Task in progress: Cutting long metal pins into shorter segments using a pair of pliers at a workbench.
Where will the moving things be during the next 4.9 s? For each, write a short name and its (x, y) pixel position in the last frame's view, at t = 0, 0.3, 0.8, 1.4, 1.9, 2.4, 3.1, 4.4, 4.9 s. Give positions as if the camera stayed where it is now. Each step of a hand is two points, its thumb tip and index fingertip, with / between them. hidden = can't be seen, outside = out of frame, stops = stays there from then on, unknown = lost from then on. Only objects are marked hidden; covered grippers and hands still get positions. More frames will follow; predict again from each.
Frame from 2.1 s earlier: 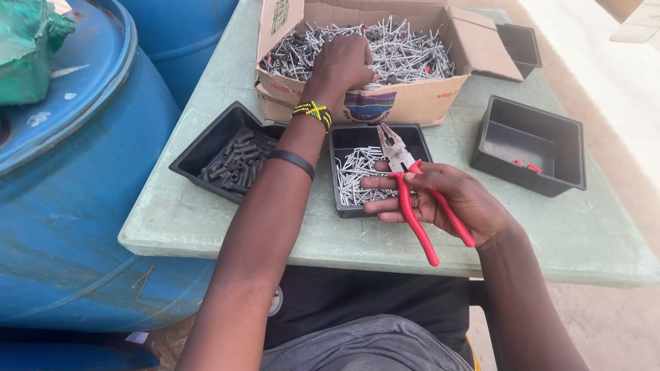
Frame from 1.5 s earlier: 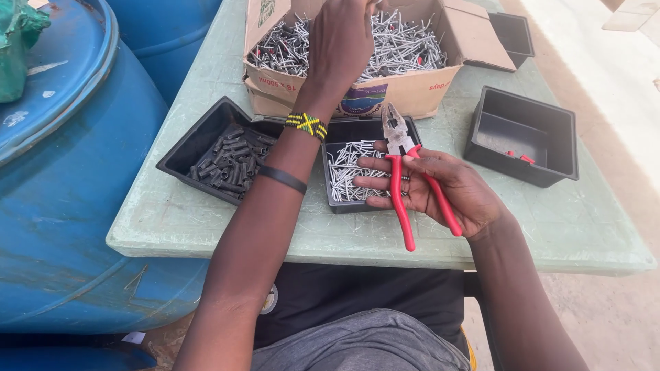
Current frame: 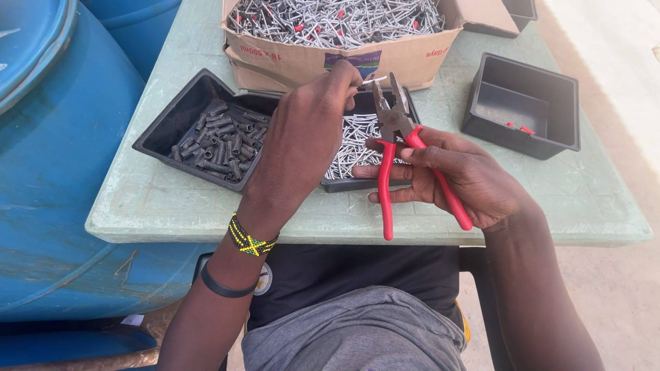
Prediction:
red-handled pliers: (400, 142) (398, 141) (388, 145) (383, 133) (377, 130) (386, 131) (392, 130) (388, 136) (390, 141)
long silver metal pin: (373, 80) (367, 81) (380, 111) (374, 103) (369, 93) (380, 91) (385, 79) (380, 92) (386, 95)
left hand: (343, 94)/(349, 94) (346, 94)/(347, 98) (366, 110)/(355, 103) (351, 101)/(350, 100) (351, 91)/(348, 93) (371, 94)/(351, 96) (367, 88)/(351, 104) (359, 97)/(347, 108) (367, 96)/(349, 112)
right hand: (405, 152)/(376, 136) (400, 151)/(379, 141) (388, 154)/(368, 153) (405, 161)/(374, 138) (381, 146)/(351, 146) (379, 148)/(354, 153) (381, 140)/(367, 161) (389, 138)/(354, 150) (370, 146)/(375, 173)

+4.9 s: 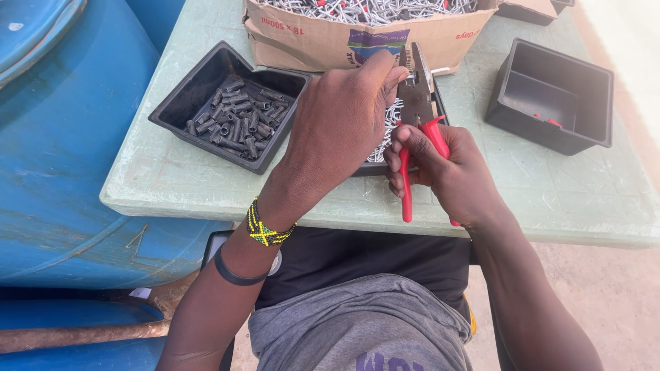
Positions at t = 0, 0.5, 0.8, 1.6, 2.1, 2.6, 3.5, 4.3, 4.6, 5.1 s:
red-handled pliers: (419, 124) (418, 111) (415, 111) (420, 118) (419, 123) (426, 117) (437, 116) (438, 128) (435, 127) (433, 126)
long silver metal pin: (419, 74) (419, 59) (414, 58) (420, 66) (423, 69) (432, 57) (440, 51) (440, 65) (434, 67) (424, 63)
left hand: (398, 75)/(377, 91) (387, 65)/(379, 80) (384, 61)/(372, 80) (399, 72)/(379, 84) (395, 74)/(380, 89) (394, 55)/(376, 88) (392, 39)/(374, 96) (402, 48)/(380, 103) (405, 47)/(384, 101) (395, 47)/(387, 85)
right hand: (398, 128)/(399, 157) (419, 114)/(379, 126) (402, 117)/(376, 150) (412, 120)/(386, 163) (400, 129)/(395, 168) (417, 128)/(390, 146) (435, 138)/(397, 104) (415, 130)/(416, 169) (413, 134)/(414, 168) (423, 129)/(416, 169)

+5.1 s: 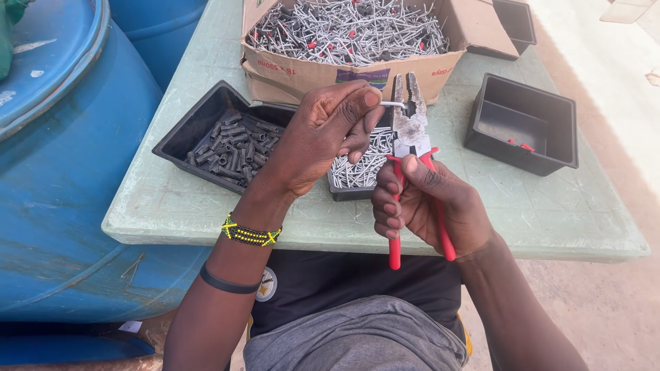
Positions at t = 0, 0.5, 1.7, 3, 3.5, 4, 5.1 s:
red-handled pliers: (412, 157) (410, 155) (420, 150) (418, 151) (418, 152) (422, 145) (417, 133)
long silver metal pin: (401, 105) (397, 103) (416, 98) (416, 101) (410, 101) (407, 94) (380, 84)
left hand: (375, 93)/(371, 123) (368, 99)/(368, 116) (382, 102)/(378, 141) (391, 94)/(380, 140) (389, 93)/(387, 131) (376, 85)/(385, 129) (361, 79)/(371, 112)
right hand: (404, 160)/(401, 194) (409, 155)/(404, 192) (399, 148)/(389, 184) (420, 143)/(397, 210) (433, 137)/(415, 211) (394, 152)/(386, 182) (406, 148)/(379, 184)

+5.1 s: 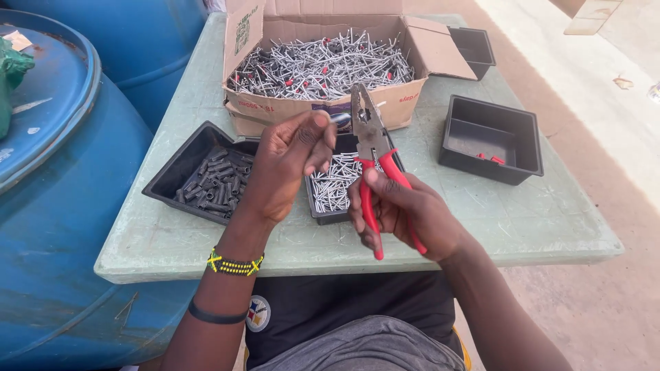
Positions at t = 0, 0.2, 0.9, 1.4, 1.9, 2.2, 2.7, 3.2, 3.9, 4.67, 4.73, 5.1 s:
red-handled pliers: (377, 159) (371, 155) (388, 160) (384, 163) (371, 177) (363, 179) (360, 185) (426, 140) (432, 135) (390, 165) (390, 164) (386, 167)
long silver metal pin: (339, 120) (315, 111) hidden hidden hidden hidden hidden (347, 123) (357, 138) (345, 125) stops
left hand: (322, 116)/(334, 143) (306, 108)/(323, 127) (344, 146)/(351, 104) (353, 135)/(368, 142) (342, 130)/(356, 134) (342, 132)/(366, 132) (340, 135)/(365, 139) (352, 133)/(352, 144) (360, 143)/(352, 139) (344, 133)/(339, 128) stops
right hand: (369, 173)/(349, 207) (369, 160)/(345, 191) (399, 162)/(361, 202) (396, 173)/(356, 199) (384, 208)/(314, 189) (362, 197)/(321, 207) (382, 206)/(316, 186) (444, 148)/(378, 139) (434, 147)/(394, 128) (381, 178)/(384, 185) (381, 177)/(381, 179) (378, 185)/(373, 135)

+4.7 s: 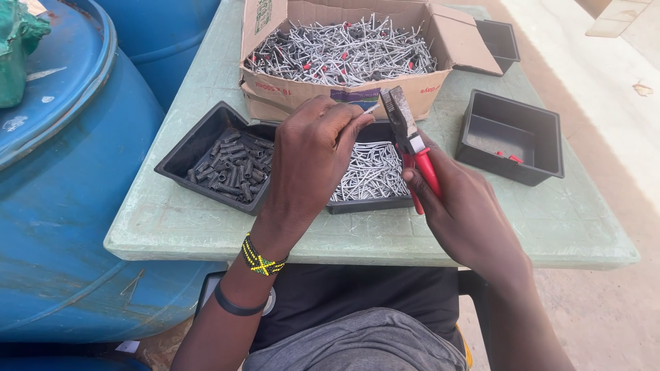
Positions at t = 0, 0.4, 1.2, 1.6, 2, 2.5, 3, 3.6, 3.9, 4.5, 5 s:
red-handled pliers: (416, 153) (411, 155) (403, 163) (402, 163) (402, 161) (412, 149) (417, 155) (404, 139) (419, 132) (411, 145) (422, 157)
long silver metal pin: (369, 109) (374, 111) (364, 113) (366, 115) (361, 118) (355, 120) hidden hidden hidden hidden hidden
left hand: (369, 117)/(363, 112) (371, 116)/(366, 114) (365, 117)/(360, 122) (360, 114)/(366, 116) (365, 117)/(368, 123) (354, 118)/(347, 132) (371, 118)/(361, 123) (427, 192)/(419, 208) (437, 191)/(434, 158) (450, 184)/(463, 190) (369, 137)/(366, 104)
right hand: (406, 166)/(403, 169) (402, 174)/(399, 122) (390, 175)/(408, 203) (387, 178)/(402, 205) (390, 174)/(412, 197) (416, 170)/(418, 160) (407, 168)/(396, 183) (401, 155)/(376, 151) (428, 148)/(435, 169) (420, 158)/(432, 175) (438, 163)/(450, 185)

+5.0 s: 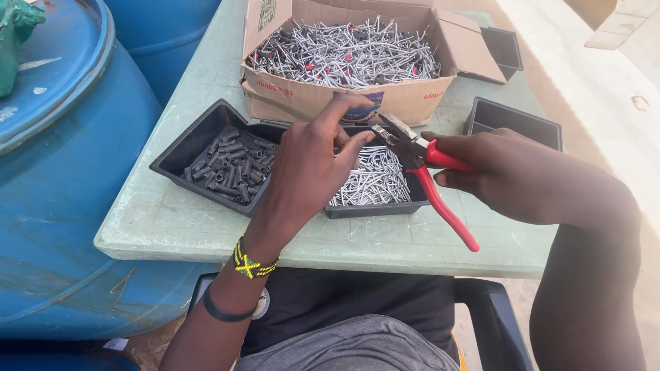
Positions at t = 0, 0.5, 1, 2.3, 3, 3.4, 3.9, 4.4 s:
red-handled pliers: (424, 162) (428, 164) (463, 159) (412, 166) (399, 170) (394, 172) (408, 164) (401, 160)
long silver metal pin: hidden hidden hidden (383, 108) (385, 141) (385, 141) (400, 129) (397, 122)
left hand: (370, 140)/(369, 106) (380, 140)/(381, 135) (323, 56)/(338, 41) (356, 124)/(347, 140) (357, 148)/(348, 164) (353, 158)/(347, 168) (382, 135)/(373, 117) (443, 253)/(424, 254)
right hand: (440, 169)/(451, 191) (442, 171)/(458, 191) (473, 170)/(463, 184) (414, 182)/(390, 159) (393, 181)/(386, 189) (391, 185)/(375, 183) (379, 162)/(380, 187) (394, 161)/(372, 179)

